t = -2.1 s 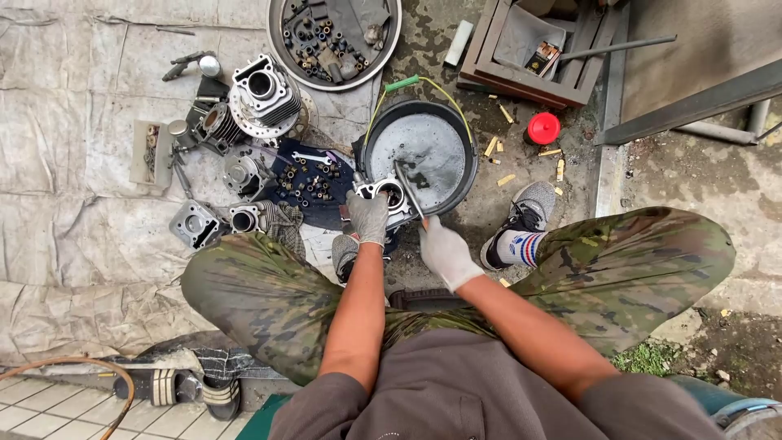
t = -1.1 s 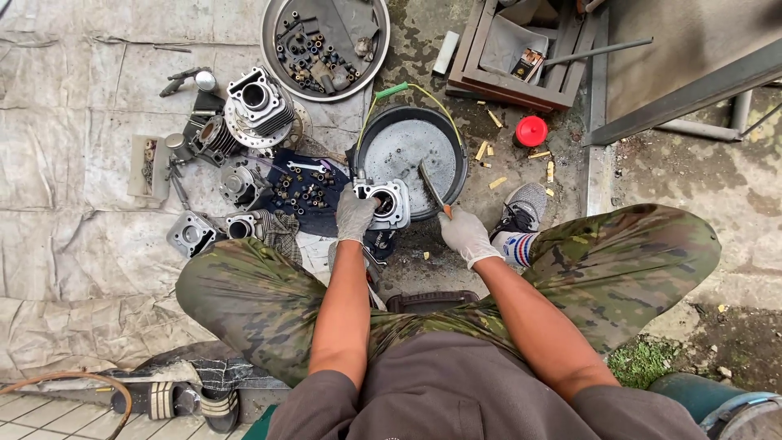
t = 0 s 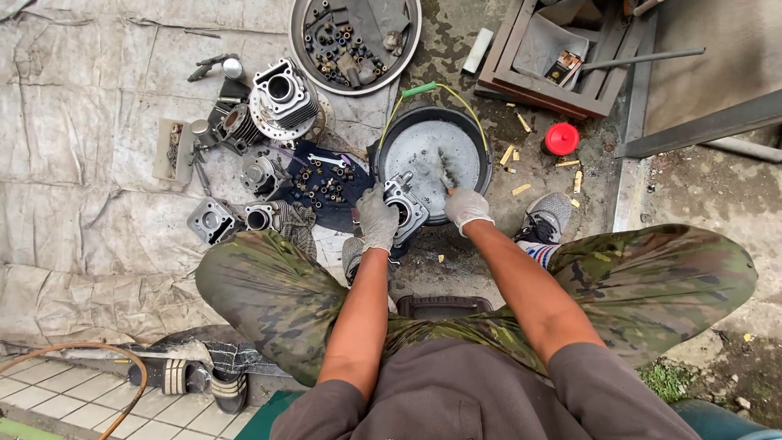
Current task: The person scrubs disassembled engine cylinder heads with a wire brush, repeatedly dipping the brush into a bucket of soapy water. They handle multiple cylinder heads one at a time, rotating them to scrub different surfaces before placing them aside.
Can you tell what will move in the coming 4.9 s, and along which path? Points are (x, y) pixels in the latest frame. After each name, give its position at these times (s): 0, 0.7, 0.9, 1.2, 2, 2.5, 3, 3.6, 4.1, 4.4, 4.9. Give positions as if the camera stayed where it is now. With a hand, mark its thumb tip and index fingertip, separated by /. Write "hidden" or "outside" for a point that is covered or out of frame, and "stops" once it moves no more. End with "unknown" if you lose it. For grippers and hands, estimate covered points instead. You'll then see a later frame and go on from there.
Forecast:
wire brush with orange handle: (446, 175) (415, 193) (407, 190) (411, 190) (430, 213) (422, 200) (409, 186) (403, 186) (410, 198) (404, 183) (402, 181)
right hand: (449, 195)/(456, 200) (424, 232)/(432, 233) (420, 227)/(427, 229) (419, 227)/(427, 229) (444, 244)/(454, 245) (423, 230)/(433, 233) (422, 218)/(432, 222) (414, 217)/(426, 222) (420, 235)/(430, 236) (416, 217)/(424, 219) (417, 218)/(427, 218)

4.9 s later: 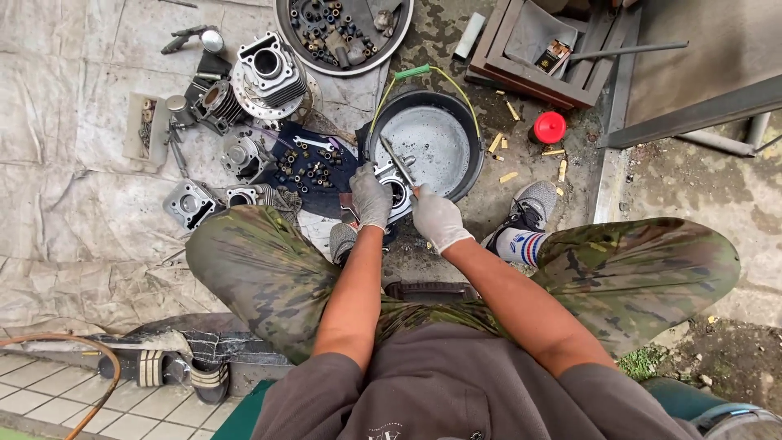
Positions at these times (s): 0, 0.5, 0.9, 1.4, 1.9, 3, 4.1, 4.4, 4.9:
wire brush with orange handle: (398, 164) (400, 165) (411, 152) (443, 164) (418, 186) (402, 145) (415, 197) (430, 142) (448, 169)
right hand: (413, 201)/(422, 202) (412, 201)/(423, 205) (417, 189)/(423, 195) (440, 188)/(445, 193) (431, 222)/(437, 218) (414, 179)/(420, 179) (420, 237)/(429, 234) (435, 181)/(439, 182) (444, 182)/(449, 187)

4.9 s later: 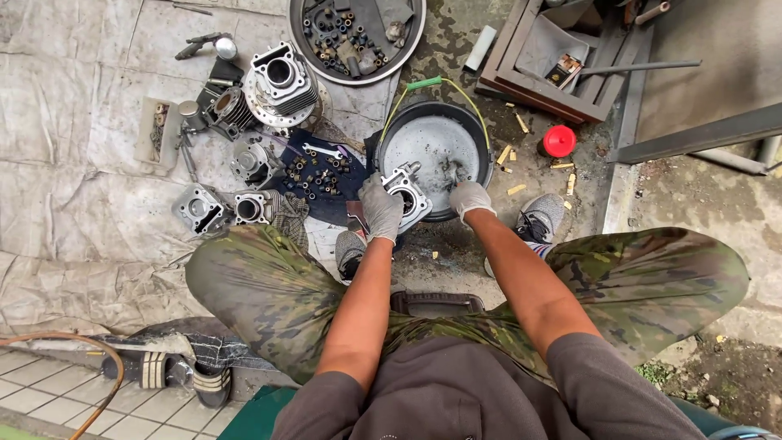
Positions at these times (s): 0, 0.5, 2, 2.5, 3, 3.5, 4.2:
wire brush with orange handle: (456, 177) (433, 187) (444, 176) (460, 174) (442, 176) (421, 197) (423, 204)
left hand: (392, 192)/(383, 180) (395, 190)/(381, 174) (393, 197)/(391, 173) (381, 205)/(380, 197) (386, 194)/(363, 176) (388, 196)/(373, 189) (388, 194)/(369, 190)
right hand: (451, 191)/(456, 195) (438, 220)/(445, 214) (443, 204)/(452, 206) (456, 203)/(465, 208) (450, 189)/(457, 192) (427, 235)/(435, 236) (432, 246)/(437, 240)

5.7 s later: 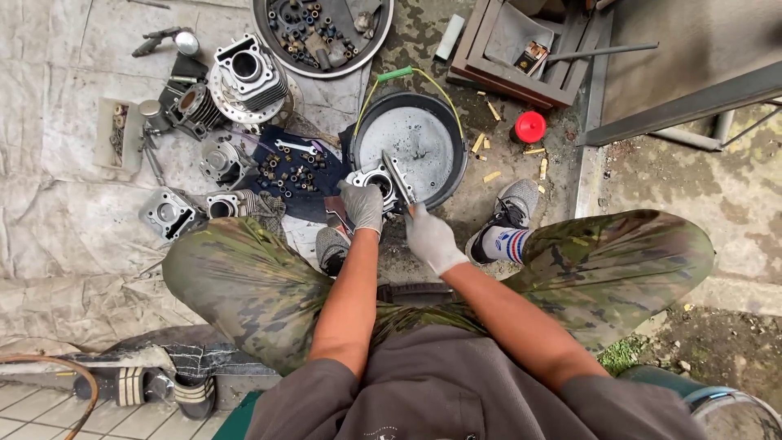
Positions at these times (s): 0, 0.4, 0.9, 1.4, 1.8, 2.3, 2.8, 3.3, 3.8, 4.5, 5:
wire brush with orange handle: (397, 181) (405, 193) (408, 191) (395, 172) (403, 195) (400, 188) (392, 171) (392, 162) (387, 153) (405, 198) (430, 144)
right hand: (410, 227)/(412, 218) (417, 237)/(425, 235) (420, 229)/(427, 224) (406, 213)/(412, 213) (413, 235)/(423, 231) (407, 224)/(417, 223) (404, 207)/(414, 207) (409, 200)/(414, 200) (396, 192)/(405, 188) (416, 238)/(426, 237) (433, 172)/(443, 176)

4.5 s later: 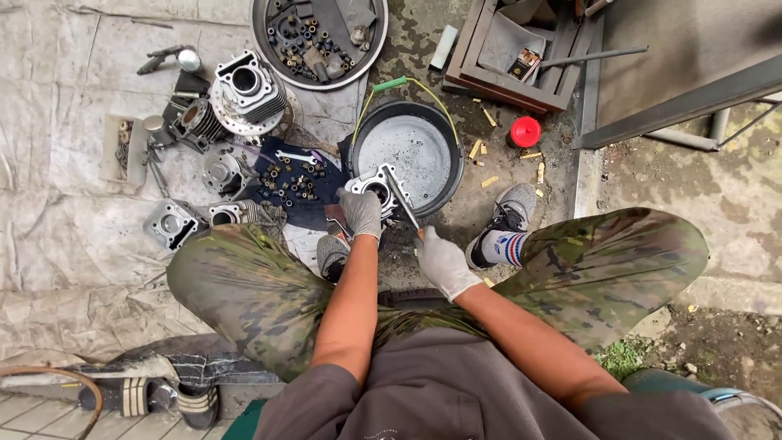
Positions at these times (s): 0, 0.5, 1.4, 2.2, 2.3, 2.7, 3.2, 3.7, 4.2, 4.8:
wire brush with orange handle: (402, 204) (425, 150) (404, 168) (372, 160) (380, 167) (381, 167) (400, 180) (408, 185) (434, 158) (424, 139)
silver finned engine cylinder: (378, 194) (375, 199) (383, 204) (379, 204) (382, 205) (383, 207) (390, 210) (389, 207) (379, 207) (381, 182)
left hand: (364, 197)/(344, 191) (359, 197)/(343, 181) (366, 194)/(358, 184) (366, 193)/(361, 179) (366, 195)/(363, 181) (369, 196)/(368, 182) (369, 198)/(369, 183) (368, 195)/(366, 180) (372, 204)/(354, 192) (380, 196)/(348, 166)
right hand: (414, 243)/(424, 242) (429, 177)/(439, 181) (413, 195)/(424, 192) (385, 186)/(397, 189) (388, 197)/(400, 201) (393, 200)/(400, 200) (412, 214)/(417, 215) (430, 218)/(433, 220) (447, 183)/(460, 186) (447, 170)/(454, 168)

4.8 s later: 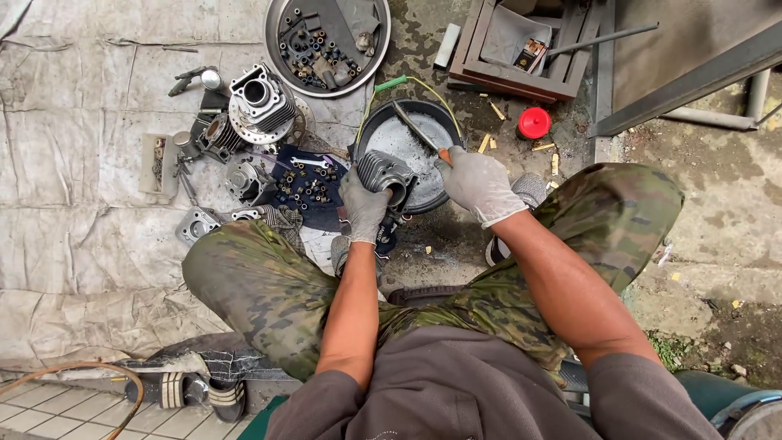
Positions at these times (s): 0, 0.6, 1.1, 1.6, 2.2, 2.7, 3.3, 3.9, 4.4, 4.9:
wire brush with orange handle: (419, 132) (422, 147) (422, 152) (425, 158) (420, 172) (413, 164) (407, 159) (400, 159) stops
silver finned engine cylinder: (386, 178) (392, 184) (400, 186) (404, 189) (405, 190) (394, 193) (399, 195) (396, 197) stops
left hand: (385, 192)/(354, 165) (399, 203)/(368, 164) (407, 204)/(377, 165) (412, 205)/(387, 166) (408, 210)/(386, 169) (409, 213)/(367, 186) (416, 219)/(373, 187) (412, 227)/(371, 182) (417, 220)/(375, 183) (405, 237)/(370, 174)
right hand: (442, 161)/(452, 159) (445, 173)/(456, 173) (441, 174)/(456, 178) (442, 179)/(458, 184) (434, 193)/(446, 196) (401, 186)/(423, 193) (404, 185)/(419, 188) stops

